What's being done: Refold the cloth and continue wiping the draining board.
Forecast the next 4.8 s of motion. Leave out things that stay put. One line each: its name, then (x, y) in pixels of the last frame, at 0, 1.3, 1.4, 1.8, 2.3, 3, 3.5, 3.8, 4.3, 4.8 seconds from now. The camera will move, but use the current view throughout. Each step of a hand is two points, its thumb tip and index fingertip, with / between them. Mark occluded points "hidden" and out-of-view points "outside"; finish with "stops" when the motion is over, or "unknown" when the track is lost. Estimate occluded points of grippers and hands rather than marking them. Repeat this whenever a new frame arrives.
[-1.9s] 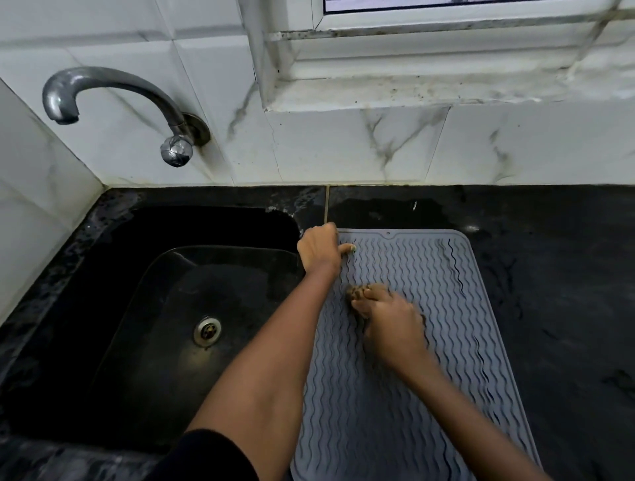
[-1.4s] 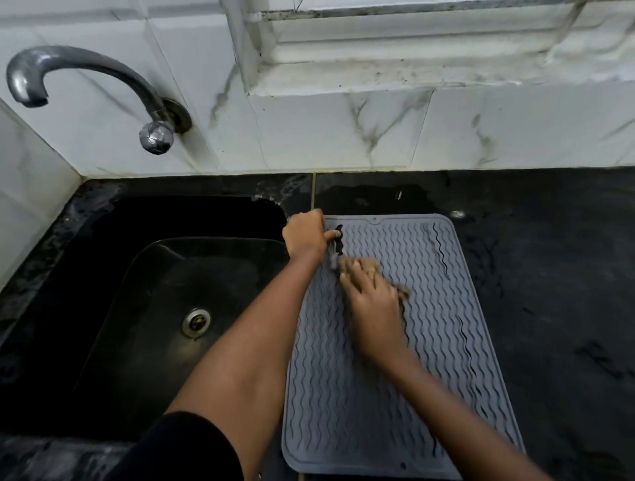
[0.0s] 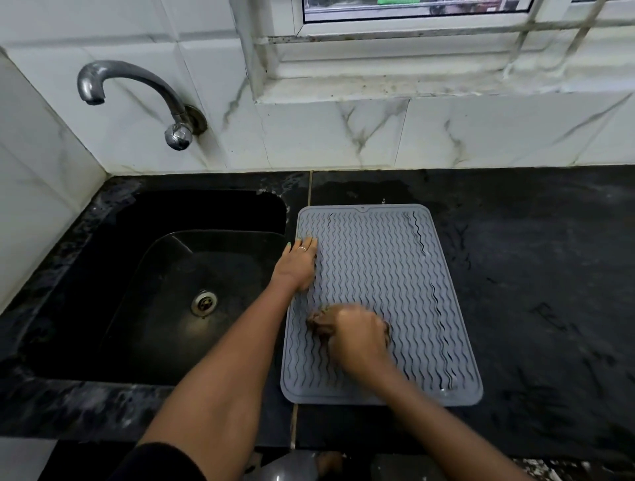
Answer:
brown checked cloth: (332, 321) (342, 365) (351, 314) (357, 370) (350, 341) (347, 295) (318, 245) (318, 215) (312, 236) (317, 233)
left hand: (308, 259)/(312, 232) (304, 314)/(303, 279) (304, 320)/(302, 283) (302, 329)/(301, 295) (306, 327)/(304, 307) (298, 280)/(298, 265) (291, 227)/(293, 217) (287, 211)/(293, 211) (288, 211)/(294, 211) (302, 223)/(297, 212)
right hand: (331, 324)/(318, 314) (344, 359)/(326, 356) (352, 311)/(338, 293) (362, 407)/(330, 378) (367, 335)/(335, 313) (355, 302)/(330, 284) (318, 256)/(303, 236) (317, 218)/(304, 206) (310, 240)/(298, 229) (313, 219)/(309, 203)

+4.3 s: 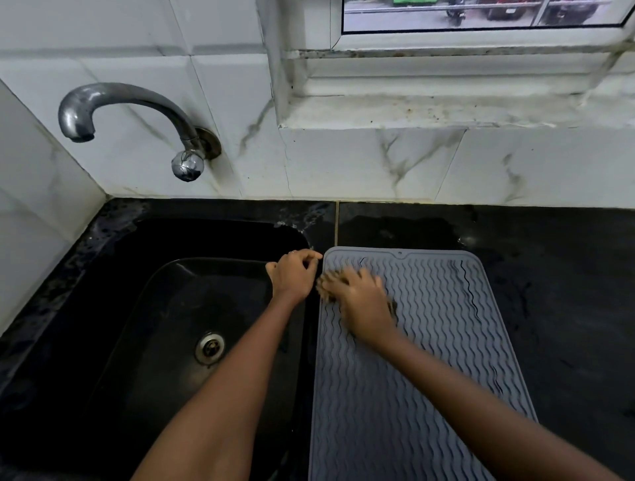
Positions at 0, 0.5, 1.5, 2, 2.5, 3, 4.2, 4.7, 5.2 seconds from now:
brown checked cloth: (342, 291) (347, 286) (343, 414) (342, 402) (354, 392) (363, 441) outside outside outside
left hand: (313, 256)/(320, 254) (330, 272)/(323, 257) (337, 268)/(333, 269) (347, 287)/(333, 296) (350, 320)/(331, 330) (360, 345)/(339, 348) (416, 446)/(381, 381) (416, 446)/(403, 393) (461, 435)/(438, 381)
right hand: (339, 296)/(326, 281) (344, 269)/(339, 249) (329, 400)/(324, 378) (333, 410)/(323, 394) (351, 400)/(337, 367) (364, 449)/(341, 413) outside outside outside

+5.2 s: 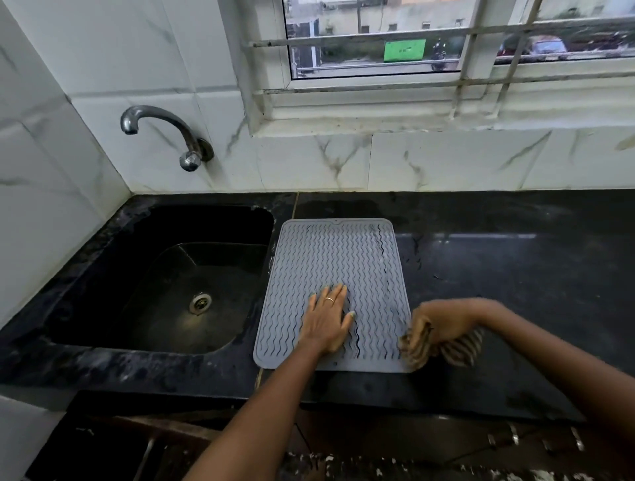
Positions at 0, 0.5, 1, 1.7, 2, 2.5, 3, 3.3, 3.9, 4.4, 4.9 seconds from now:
brown checked cloth: (437, 344) (387, 254) (377, 224) (349, 237) (338, 213) (305, 222) (297, 234) (291, 248) (340, 254) (342, 224) (345, 240)
left hand: (351, 307)/(342, 281) (386, 294)/(375, 265) (317, 283)/(350, 261) (349, 266)/(336, 269) (347, 264)/(336, 256) (338, 256)/(336, 246) (332, 257)/(325, 243) (331, 258)/(327, 260) (326, 253)/(319, 239) stops
right hand: (421, 345)/(413, 350) (378, 238)/(378, 237) (379, 218)/(378, 212) (344, 231)/(343, 227) (340, 204)/(334, 199) (304, 218)/(297, 211) (298, 228)/(290, 223) (294, 238)/(287, 238) (341, 243)/(335, 232) (346, 220)/(344, 210) (348, 228)/(350, 224)

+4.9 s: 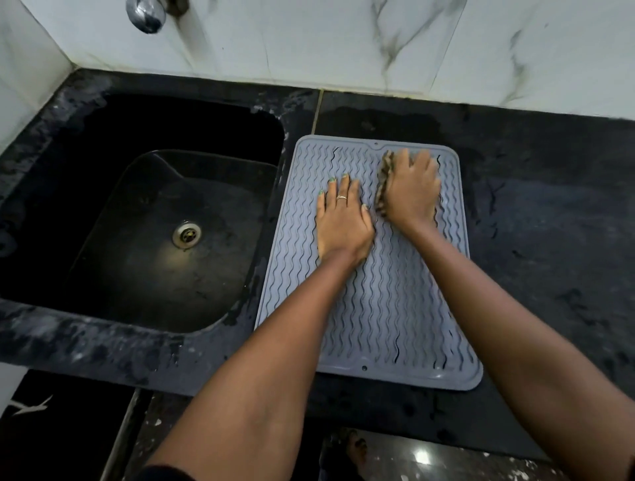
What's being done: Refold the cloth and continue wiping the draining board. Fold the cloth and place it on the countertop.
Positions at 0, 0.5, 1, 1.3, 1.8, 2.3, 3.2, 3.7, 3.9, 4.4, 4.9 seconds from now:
brown checked cloth: (391, 181) (396, 158) (396, 236) (424, 191) (500, 167) (491, 142) (433, 153) (442, 206) (498, 332) outside (533, 414)
left hand: (363, 203)/(351, 175) (363, 203)/(352, 175) (391, 226)/(381, 219) (411, 174)/(411, 188) (462, 106)/(475, 142) outside/(470, 101) (534, 13)/(465, 67) (463, 127)/(419, 157) (498, 236)/(466, 261) (595, 400)/(554, 365) (522, 401)/(526, 343)
right hand: (400, 164)/(402, 157) (402, 142)/(404, 124) (401, 211)/(396, 207) (461, 168)/(436, 152) (522, 160)/(475, 123) (564, 83)/outside (480, 15)/outside (542, 199)/(579, 192) (616, 344)/outside outside (550, 405)/(542, 352)

